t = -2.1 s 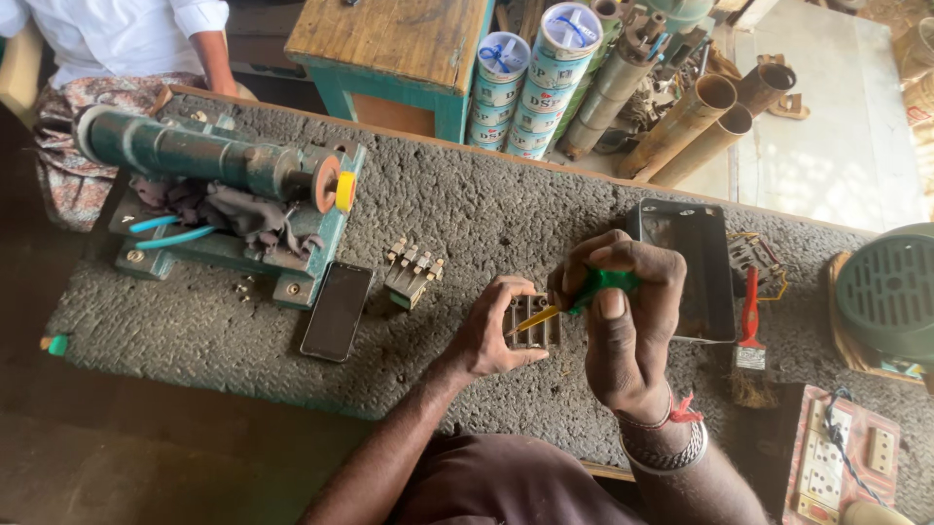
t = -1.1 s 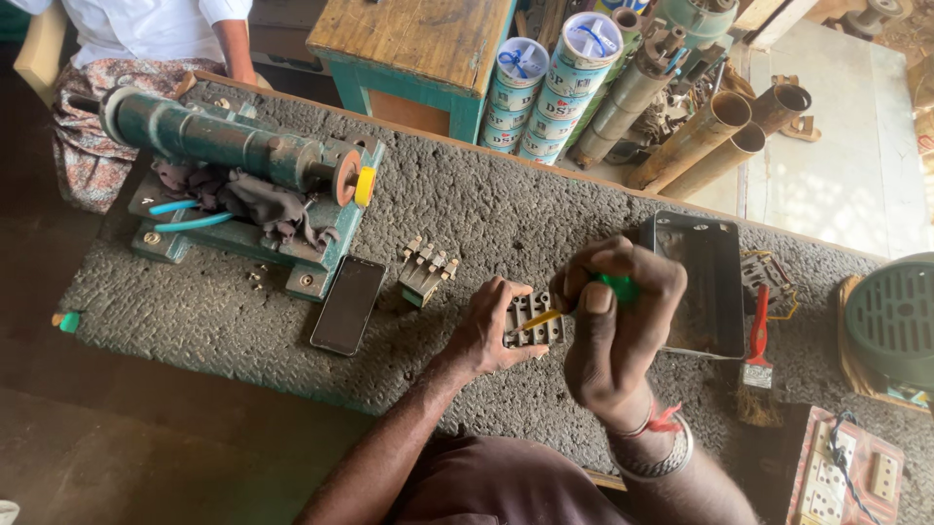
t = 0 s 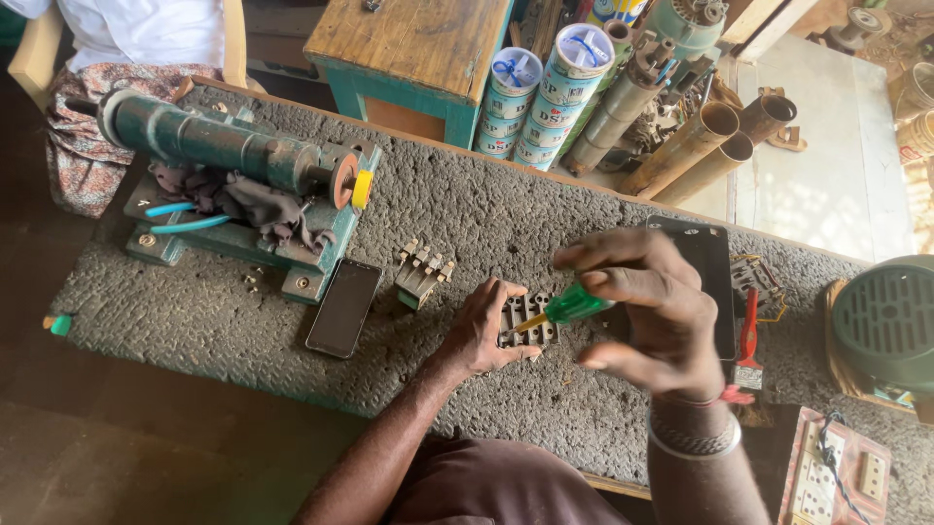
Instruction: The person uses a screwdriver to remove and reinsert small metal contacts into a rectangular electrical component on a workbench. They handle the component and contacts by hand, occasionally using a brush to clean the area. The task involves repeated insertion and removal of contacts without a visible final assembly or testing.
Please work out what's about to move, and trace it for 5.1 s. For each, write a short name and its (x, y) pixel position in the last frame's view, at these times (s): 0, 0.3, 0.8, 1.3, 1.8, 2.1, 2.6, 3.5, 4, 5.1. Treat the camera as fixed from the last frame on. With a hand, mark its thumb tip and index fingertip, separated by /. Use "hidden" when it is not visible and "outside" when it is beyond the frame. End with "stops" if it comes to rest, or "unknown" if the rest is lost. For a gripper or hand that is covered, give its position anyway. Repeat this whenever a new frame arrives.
green-handled screwdriver with yellow shaft: (552, 314) (560, 310) (561, 305) (570, 326) (580, 319) (577, 316) (726, 329) (677, 365) stops
rectangular electrical contactor block: (527, 321) (528, 321) (528, 321) (527, 320) (528, 318) (528, 319) (529, 318) (538, 310) (545, 330) (546, 324)
left hand: (538, 356)/(519, 290) (532, 364)/(518, 290) (528, 366)/(518, 289) (526, 367)/(518, 289) (527, 366)/(518, 288) (526, 366)/(517, 288) (530, 358)/(518, 286) (549, 337)/(526, 299) (514, 309)/(533, 328) (517, 351)/(529, 322)
right hand: (587, 333)/(586, 278) (583, 327)/(591, 266) (567, 315)/(590, 257) (598, 356)/(598, 323) (612, 336)/(614, 299) (607, 330)/(611, 286) (706, 295)/(745, 254) (533, 368)/(584, 313) (570, 333)/(578, 318) (561, 343)/(554, 324)

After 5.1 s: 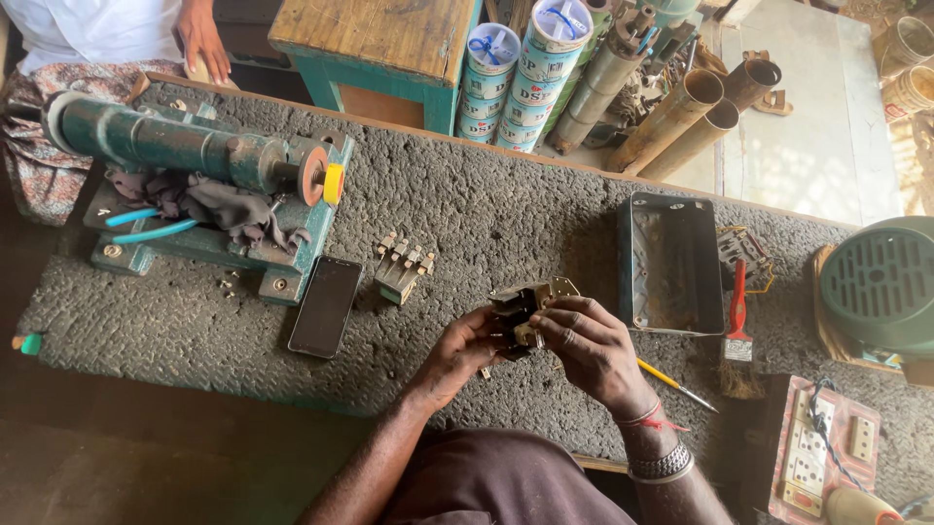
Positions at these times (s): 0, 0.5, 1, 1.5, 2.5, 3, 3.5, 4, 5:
rectangular electrical contactor block: (528, 315) (547, 242) (556, 238) stops
small metal contact: hidden (508, 318) (500, 305) (491, 292) hidden hidden hidden hidden hidden
left hand: (501, 343)/(512, 312) (456, 329)/(454, 306) (483, 322)/(484, 317) (483, 288)/(483, 287) (488, 276)/(488, 301) (499, 283)/(501, 278) (494, 288)/(495, 282) (484, 294)/(485, 300) (489, 281)/(481, 286)
right hand: (543, 334)/(534, 316) (555, 231)/(555, 212) (506, 316)/(503, 301) (546, 296)/(542, 299) (538, 338)/(538, 323) (563, 317)/(546, 320) (551, 307)/(527, 306) (546, 310)/(530, 308) (488, 367)/(478, 350)

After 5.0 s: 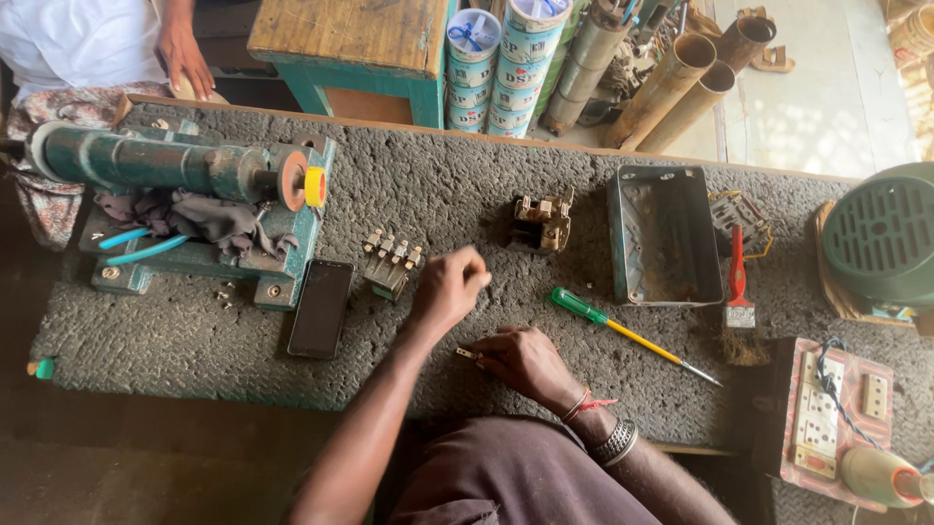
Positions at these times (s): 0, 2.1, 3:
left hand: (479, 274)/(472, 280) (480, 340)/(478, 332) (513, 315)/(513, 302)
right hand: (483, 359)/(472, 344) (869, 426)/(872, 419) (607, 344)/(616, 307)

